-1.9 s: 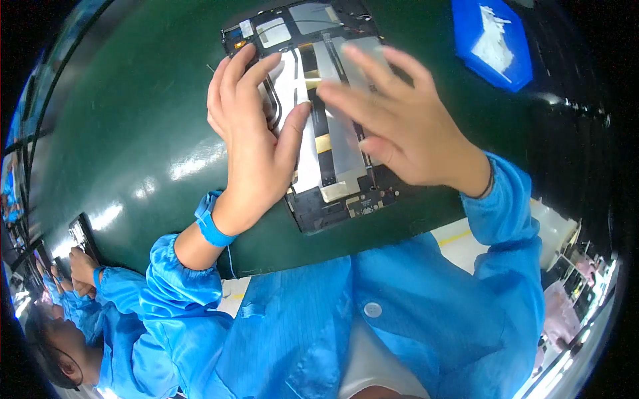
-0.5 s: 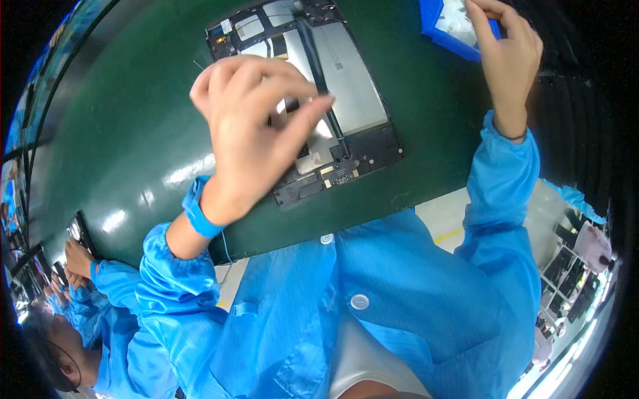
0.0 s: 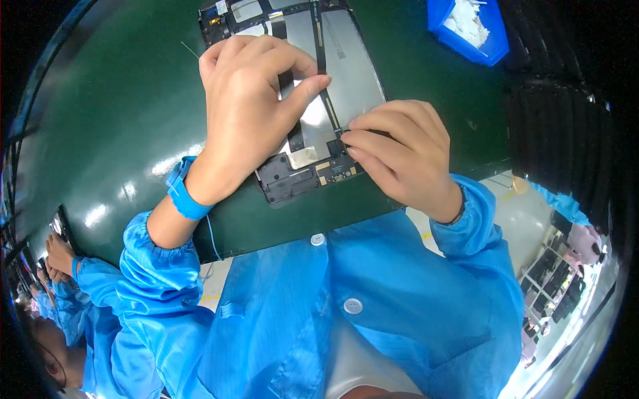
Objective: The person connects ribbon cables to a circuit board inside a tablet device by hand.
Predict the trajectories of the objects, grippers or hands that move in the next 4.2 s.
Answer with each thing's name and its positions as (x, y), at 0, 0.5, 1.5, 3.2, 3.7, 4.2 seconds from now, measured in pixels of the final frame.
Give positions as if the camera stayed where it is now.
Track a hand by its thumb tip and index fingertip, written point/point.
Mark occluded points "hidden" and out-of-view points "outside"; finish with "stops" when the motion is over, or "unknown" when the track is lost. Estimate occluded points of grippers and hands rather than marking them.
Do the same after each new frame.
open tablet chassis: (305, 98) (305, 98) (305, 98) outside hidden hidden
left hand: (319, 80)/(307, 76) (317, 85)/(306, 79) (320, 89)/(305, 80) (322, 105)/(331, 60) (325, 150)/(336, 135) (316, 149)/(328, 137)
right hand: (357, 149)/(356, 140) (358, 150)/(353, 141) (363, 155)/(357, 143) outside (301, 172)/(259, 139) (290, 165)/(250, 133)

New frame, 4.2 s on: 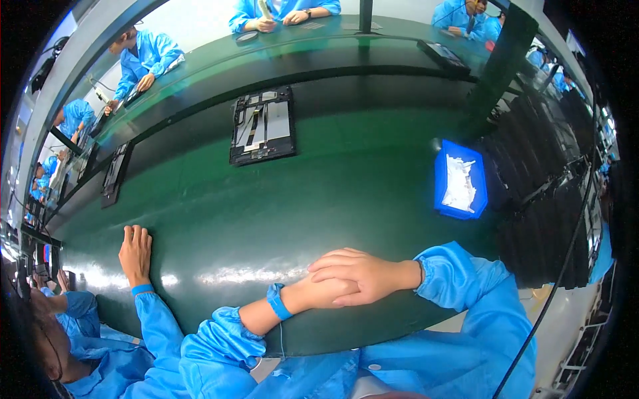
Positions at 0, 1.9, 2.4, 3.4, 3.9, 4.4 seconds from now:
left hand: (352, 295)/(361, 288) (369, 283)/(378, 271) (374, 276)/(383, 264) (385, 272)/(394, 260) (391, 271)/(400, 259) (391, 272)/(400, 260)
right hand: (335, 303)/(314, 280) (359, 292)/(338, 269) (364, 287)/(344, 264) unknown

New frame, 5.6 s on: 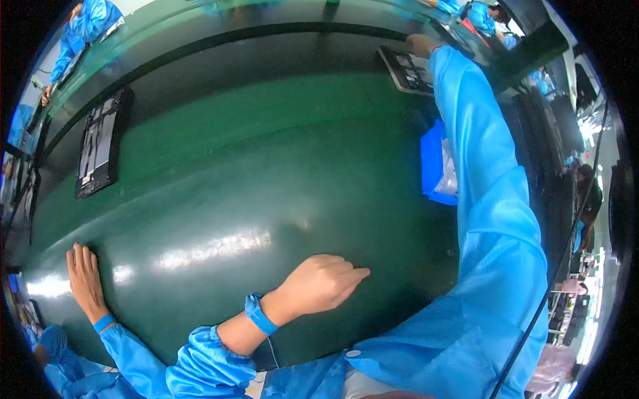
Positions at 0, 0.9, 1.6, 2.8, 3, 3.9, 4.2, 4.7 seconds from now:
open tablet chassis: (411, 71) (442, 86) (410, 155) (383, 241) stops
wide black ribbon cable: hidden hidden (370, 243) (370, 243) (370, 243) (378, 300) (379, 300) (382, 308)
left hand: (356, 285)/(365, 274) (386, 273)/(394, 264) (381, 239)/(316, 169) (368, 239)/(352, 219) (363, 240)/(350, 212) (360, 298)/(382, 294) (371, 296)/(379, 298) (373, 298)/(377, 301)
right hand: (416, 49)/(411, 45) (452, 70)/(445, 64) (431, 94)/(417, 84) (461, 224)/(407, 190) (460, 225)/(401, 192) (396, 281)/(387, 270) (386, 275)/(386, 269) (388, 287)/(394, 278)

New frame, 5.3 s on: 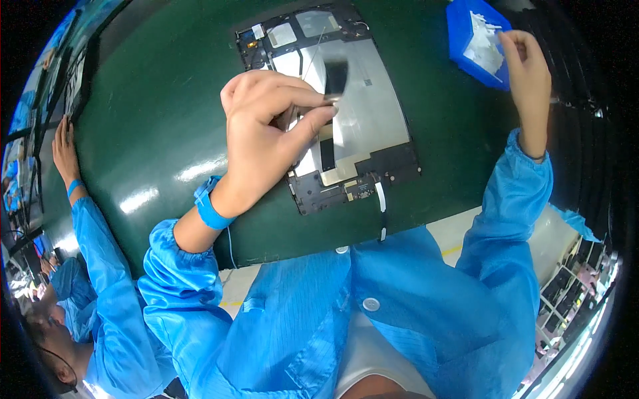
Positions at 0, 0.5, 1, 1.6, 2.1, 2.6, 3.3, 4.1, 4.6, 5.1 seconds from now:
wide black ribbon cable: (329, 112) (328, 116) (316, 118) (310, 109) stops
narrow black ribbon cable: (382, 207) (382, 207) (382, 207) (396, 202) (392, 223) (388, 231) (343, 106) (335, 108) stops
left hand: (323, 117)/(319, 107) (321, 115)/(312, 107) (300, 103)/(276, 56) (353, 207)/(376, 201) (342, 192)/(375, 193) (342, 203)/(369, 204) (336, 114)/(335, 105) (335, 115)/(329, 109) (330, 115)/(326, 112) (329, 115)/(325, 113)
right hand: (502, 37)/(502, 31) (379, 184)/(355, 167) (359, 135)/(329, 113) (376, 172)/(365, 165) (381, 165)/(367, 157) (385, 148)/(384, 139) (389, 162)/(385, 152) (372, 171)/(365, 163) (372, 172)/(363, 163) (367, 173)/(365, 165)

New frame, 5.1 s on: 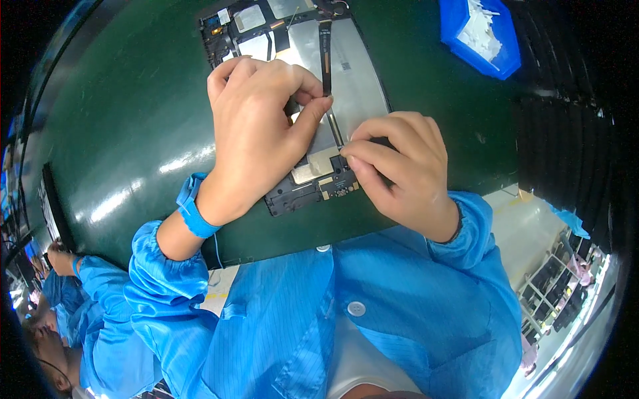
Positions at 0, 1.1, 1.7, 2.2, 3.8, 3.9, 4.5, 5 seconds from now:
open tablet chassis: (300, 103) (290, 83) outside hidden hidden hidden hidden hidden
left hand: (318, 99)/(314, 97) (248, 104)/(210, 69) (274, 101)/(252, 52) (314, 121)/(319, 106) (384, 147)/(381, 126) (385, 147)/(384, 124) (392, 141)/(395, 115) (402, 131)/(404, 106)
right hand: (359, 161)/(357, 153) (369, 105)/(381, 51) outside (260, 92)/(233, 85) (340, 122)/(312, 103) (341, 124)/(313, 104) (355, 117)/(328, 100) (364, 110)/(338, 94)

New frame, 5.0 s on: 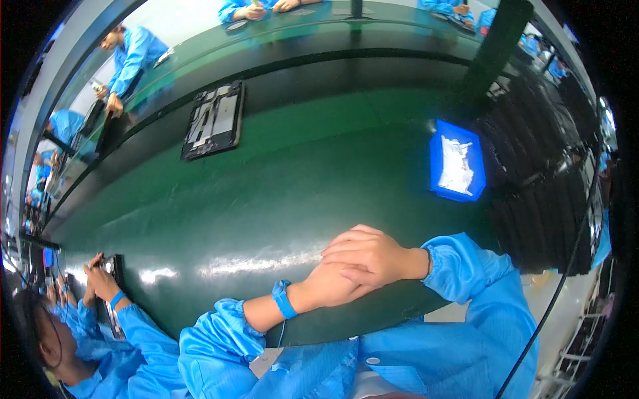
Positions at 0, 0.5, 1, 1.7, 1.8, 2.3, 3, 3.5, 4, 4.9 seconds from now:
left hand: (377, 285)/(381, 266) (389, 277)/(390, 260) (393, 270)/(395, 254) (402, 261)/(401, 248) unknown
right hand: (344, 275)/(329, 262) (359, 262)/(344, 250) (366, 256)/(352, 244) (375, 248)/(361, 237) (376, 246)/(362, 236) (378, 242)/(364, 233) (369, 249)/(357, 238) stops

